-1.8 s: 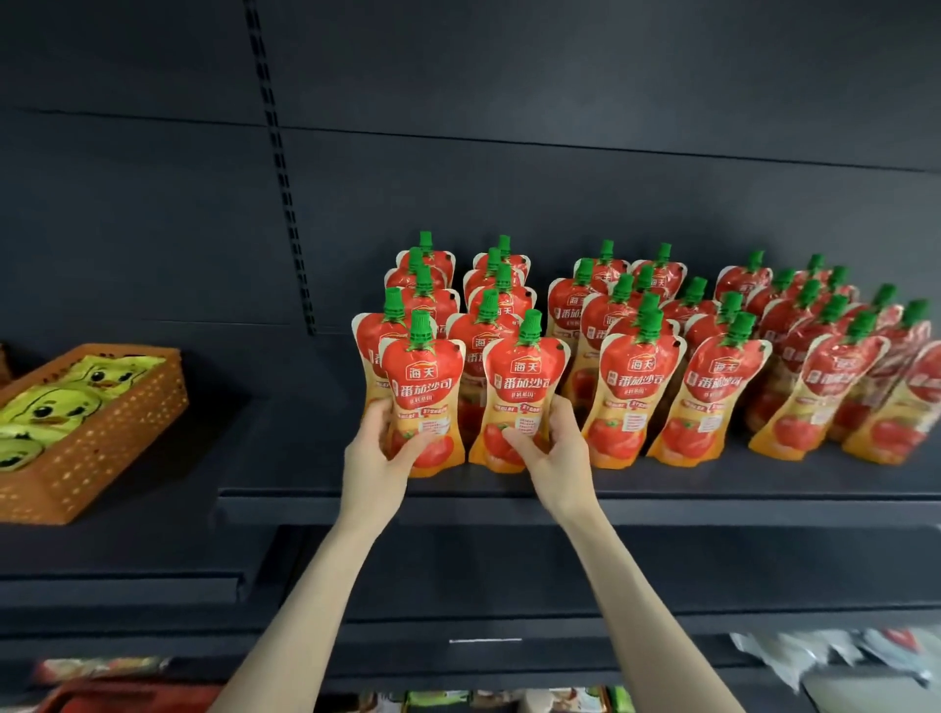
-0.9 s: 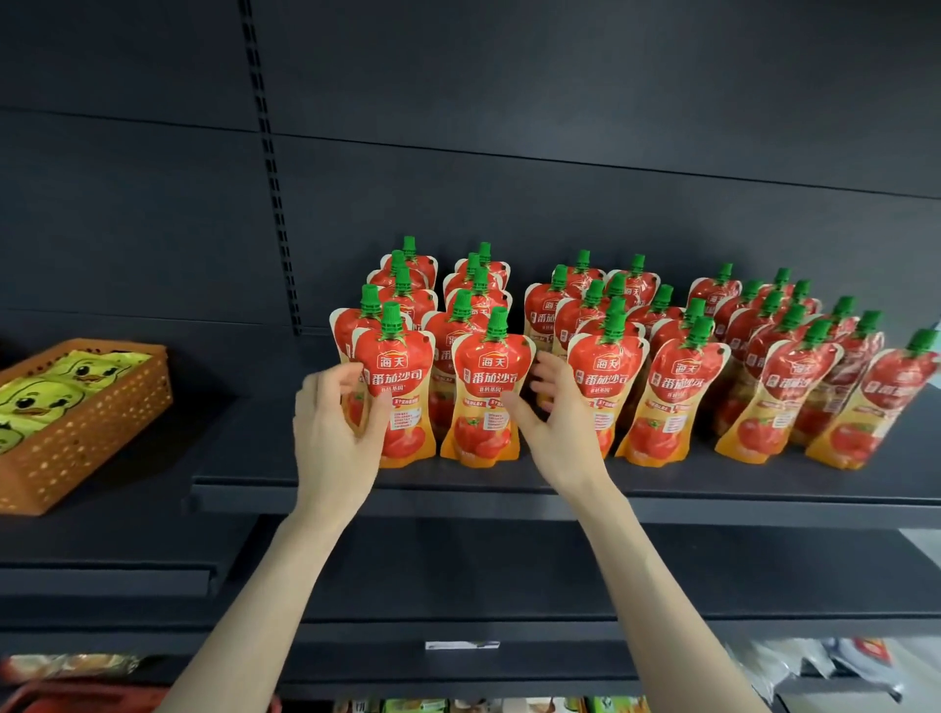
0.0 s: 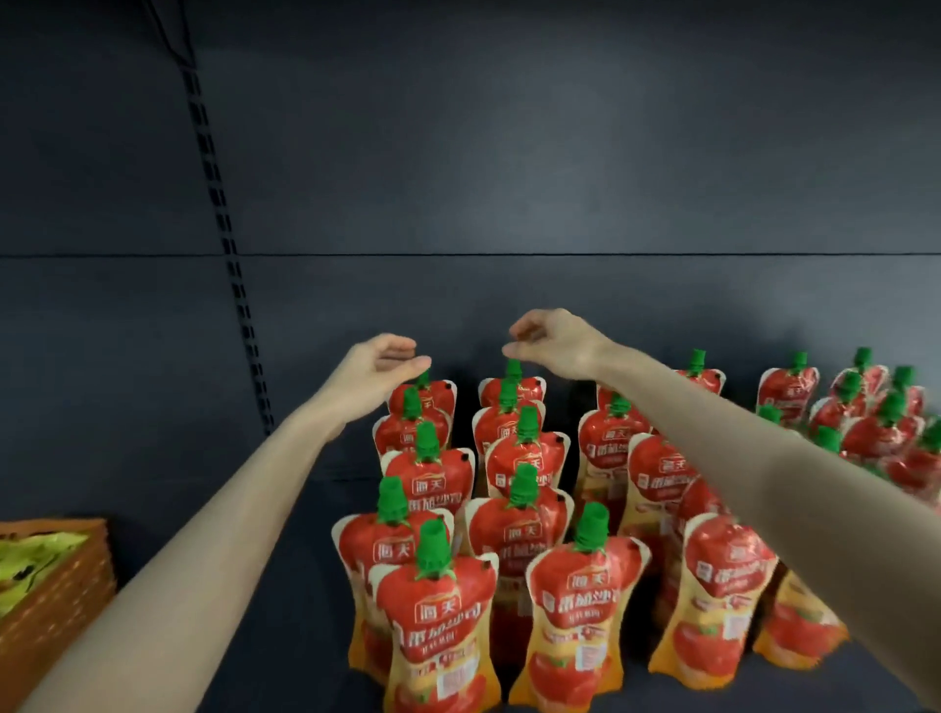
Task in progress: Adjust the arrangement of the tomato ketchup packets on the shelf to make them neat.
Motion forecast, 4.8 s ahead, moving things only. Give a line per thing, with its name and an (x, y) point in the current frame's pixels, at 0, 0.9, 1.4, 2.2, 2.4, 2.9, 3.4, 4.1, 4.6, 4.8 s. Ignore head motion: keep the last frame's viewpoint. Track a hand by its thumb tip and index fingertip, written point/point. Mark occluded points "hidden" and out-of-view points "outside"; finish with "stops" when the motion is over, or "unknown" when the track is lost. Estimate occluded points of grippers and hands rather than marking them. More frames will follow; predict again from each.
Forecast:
red ketchup pouch with green cap: (404, 435) (404, 435) (404, 435) (404, 435) (404, 435) (388, 430) stops
red ketchup pouch with green cap: (426, 398) (381, 400) (380, 401) (375, 395) stops
red ketchup pouch with green cap: (513, 391) (508, 389) (503, 391) (492, 389) stops
left hand: (429, 358)/(422, 342) (388, 366)/(397, 373) (389, 366)/(399, 371) (374, 354)/(374, 343) (394, 357)/(395, 344) (390, 383)/(407, 395) (381, 385)/(398, 396) (355, 364)/(375, 360) (429, 437)/(448, 421) (419, 433)/(438, 433)
right hand: (502, 346)/(508, 333) (499, 371)/(494, 376) (493, 372)/(488, 377) (489, 351)/(485, 350) (494, 348)/(488, 344) (490, 398)/(484, 399) (487, 395)/(484, 398) (494, 358)/(490, 356) (508, 410)/(511, 385) (499, 430)/(497, 419)

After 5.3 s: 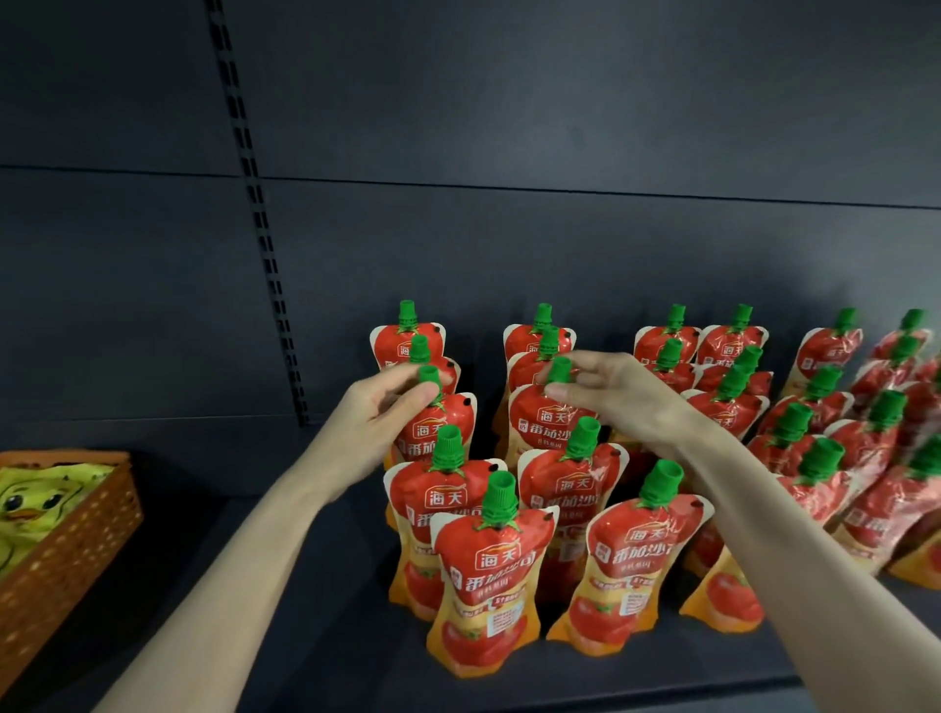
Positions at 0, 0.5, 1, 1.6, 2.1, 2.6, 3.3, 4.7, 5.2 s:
red ketchup pouch with green cap: (568, 491) (568, 491) (568, 491) (568, 491) (568, 491) (568, 491) (589, 477) stops
red ketchup pouch with green cap: (434, 422) (435, 419) (438, 418) (439, 419) (439, 417) (445, 417) (455, 419) (432, 415) (418, 413)
left hand: (436, 384)/(459, 370) (432, 384)/(456, 370) (435, 381)/(457, 368) (435, 382)/(458, 370) (438, 383)/(453, 364) (463, 423)/(481, 412) (433, 436)/(457, 425) (419, 386)/(434, 361) (396, 334)/(399, 313)
right hand: (546, 388)/(529, 373) (553, 383)/(538, 375) (557, 369)/(542, 367) (558, 368)/(541, 365) (556, 370)/(543, 358) (592, 426)/(557, 405) (602, 422)/(572, 414) (565, 373)/(551, 365) (567, 330)/(565, 314)

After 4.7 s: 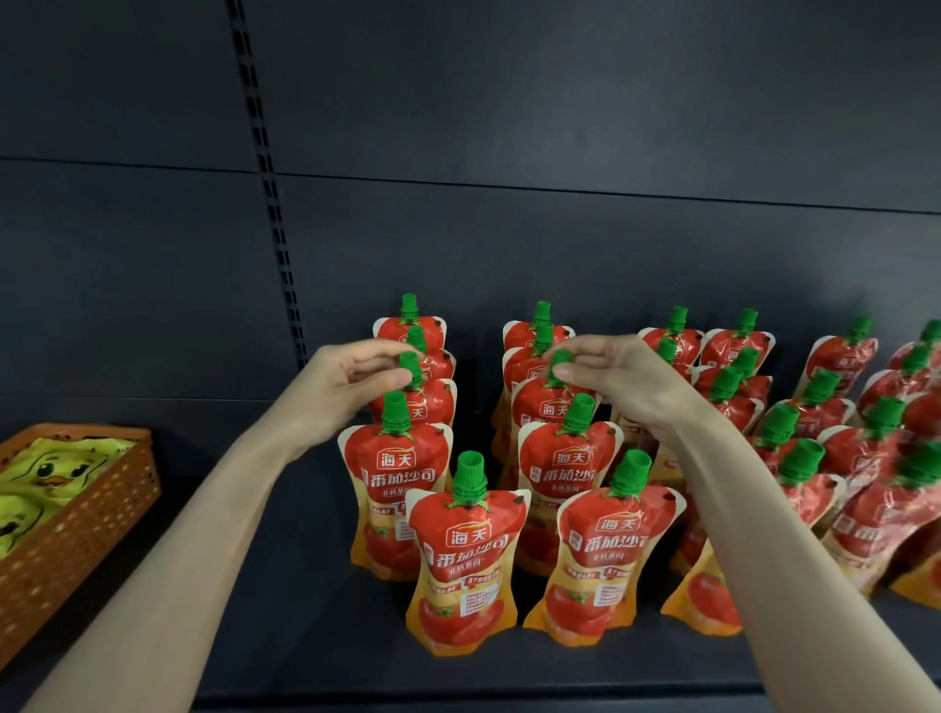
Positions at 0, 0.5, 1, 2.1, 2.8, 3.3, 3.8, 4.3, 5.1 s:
red ketchup pouch with green cap: (466, 565) (466, 565) (466, 565) (466, 565) (466, 565) (466, 565) (466, 565) (464, 563) (402, 529)
red ketchup pouch with green cap: (604, 559) (604, 559) (604, 559) (604, 559) (604, 559) (604, 559) (604, 559) (600, 560) (564, 521)
left hand: (409, 373)/(425, 349) (388, 322)/(394, 303) (415, 342)/(427, 331) (427, 308)/(437, 307) (423, 313)/(434, 309) (413, 292)/(421, 289) (406, 323)/(426, 317) (485, 518)/(480, 485) (424, 607)/(372, 554)
right hand: (553, 366)/(540, 359) (555, 325)/(555, 309) (537, 340)/(534, 330) (530, 307)/(524, 313) (527, 310)/(521, 314) (533, 288)/(531, 287) (608, 346)/(589, 343) (600, 491)/(593, 464) (531, 606)/(580, 552)

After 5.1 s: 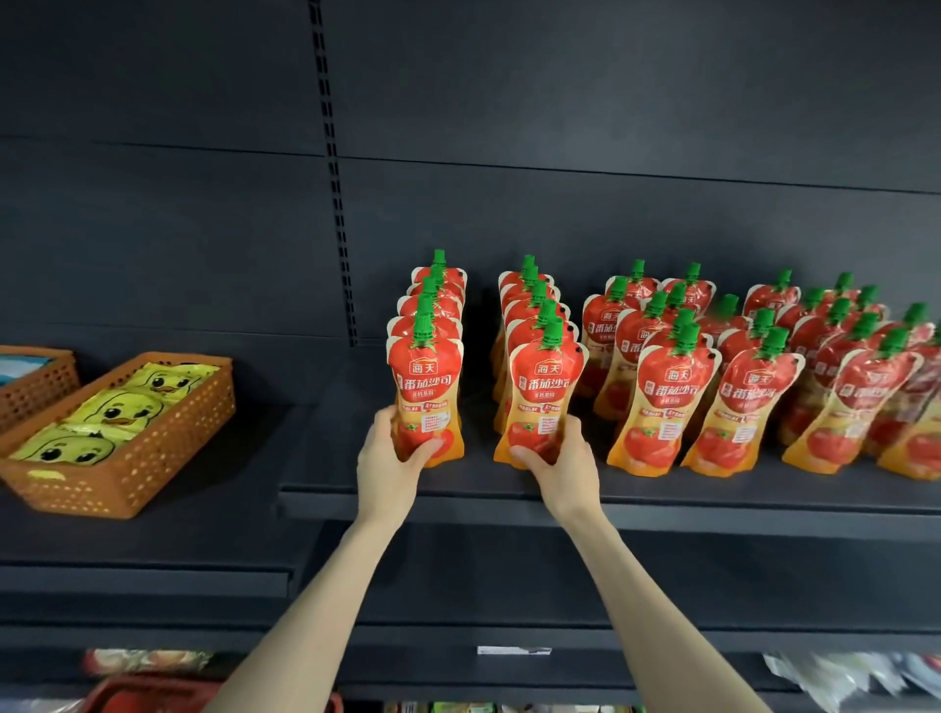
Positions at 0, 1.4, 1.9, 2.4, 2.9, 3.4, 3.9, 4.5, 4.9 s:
left hand: (441, 435)/(407, 406) (435, 442)/(397, 414) (433, 441)/(398, 415) (434, 442)/(398, 414) (443, 483)/(434, 460) (704, 428)/(711, 414) (721, 245)/(719, 234) (658, 269)/(640, 256) (640, 277)/(633, 277)
right hand: (512, 444)/(549, 417) (517, 453)/(559, 421) (518, 451)/(556, 423) (517, 451)/(557, 422) (582, 468)/(588, 450) (804, 411)/(788, 405) (779, 263)/(764, 266) (685, 269)/(684, 254) (688, 274)/(682, 278)

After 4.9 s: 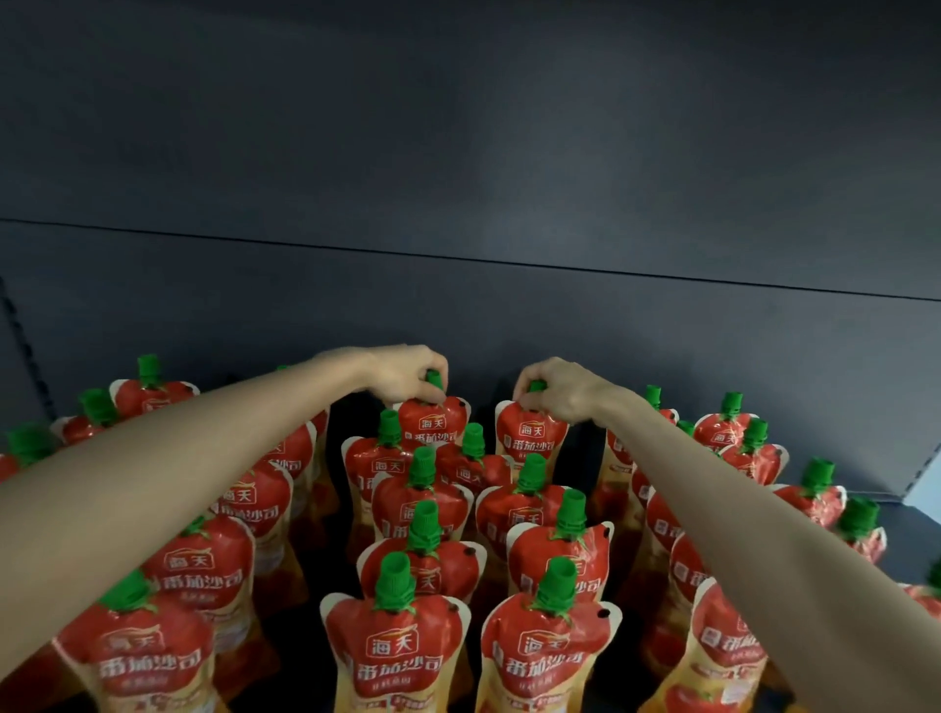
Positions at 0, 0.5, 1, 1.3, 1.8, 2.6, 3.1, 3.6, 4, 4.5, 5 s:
red ketchup pouch with green cap: (378, 463) (378, 463) (378, 463) (378, 463) (379, 463) (427, 451) (429, 453) (428, 455) (422, 486) stops
red ketchup pouch with green cap: (473, 469) (473, 469) (473, 469) (473, 469) (474, 467) (522, 451) (523, 452) (522, 453) (522, 474) stops
red ketchup pouch with green cap: (419, 504) (419, 504) (419, 504) (419, 504) (419, 504) (419, 504) (419, 504) (419, 504) (419, 504) (414, 497) (397, 499)
red ketchup pouch with green cap: (516, 512) (516, 512) (516, 512) (516, 512) (516, 512) (516, 512) (516, 512) (516, 512) (516, 512) (517, 513) (541, 508)
left hand: (448, 399)/(441, 398) (429, 396)/(426, 396) (431, 396)/(427, 395) (438, 378)/(429, 371) (411, 432)/(403, 420) (431, 417)/(424, 413) (433, 418)/(426, 404) (427, 417)/(420, 401) (431, 389)/(425, 383) (432, 472)/(440, 455) (414, 460)/(424, 441)
right hand: (519, 393)/(513, 398) (514, 390)/(507, 396) (512, 391)/(506, 395) (511, 383)/(507, 367) (463, 442)/(467, 427) (523, 434)/(522, 414) (526, 431)/(521, 420) (525, 428)/(520, 413) (541, 411)/(544, 396) (527, 465)/(515, 456) (545, 462)/(533, 449)

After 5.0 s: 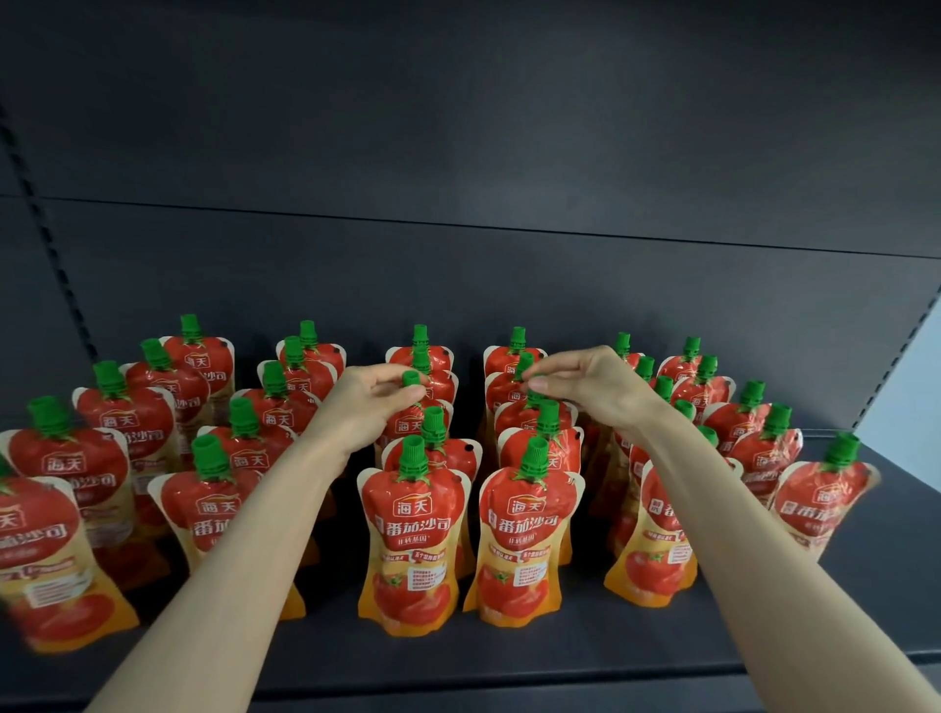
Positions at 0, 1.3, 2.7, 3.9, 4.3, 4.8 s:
left hand: (423, 383)/(430, 371) (436, 356)/(421, 341) (439, 389)/(445, 379) (413, 396)/(419, 383) (427, 373)/(416, 353) (425, 381)/(426, 369)
right hand: (529, 382)/(520, 374) (514, 362)/(516, 353) (547, 396)/(542, 381) (540, 407)/(535, 387) (525, 379)/(523, 365) (531, 386)/(524, 371)

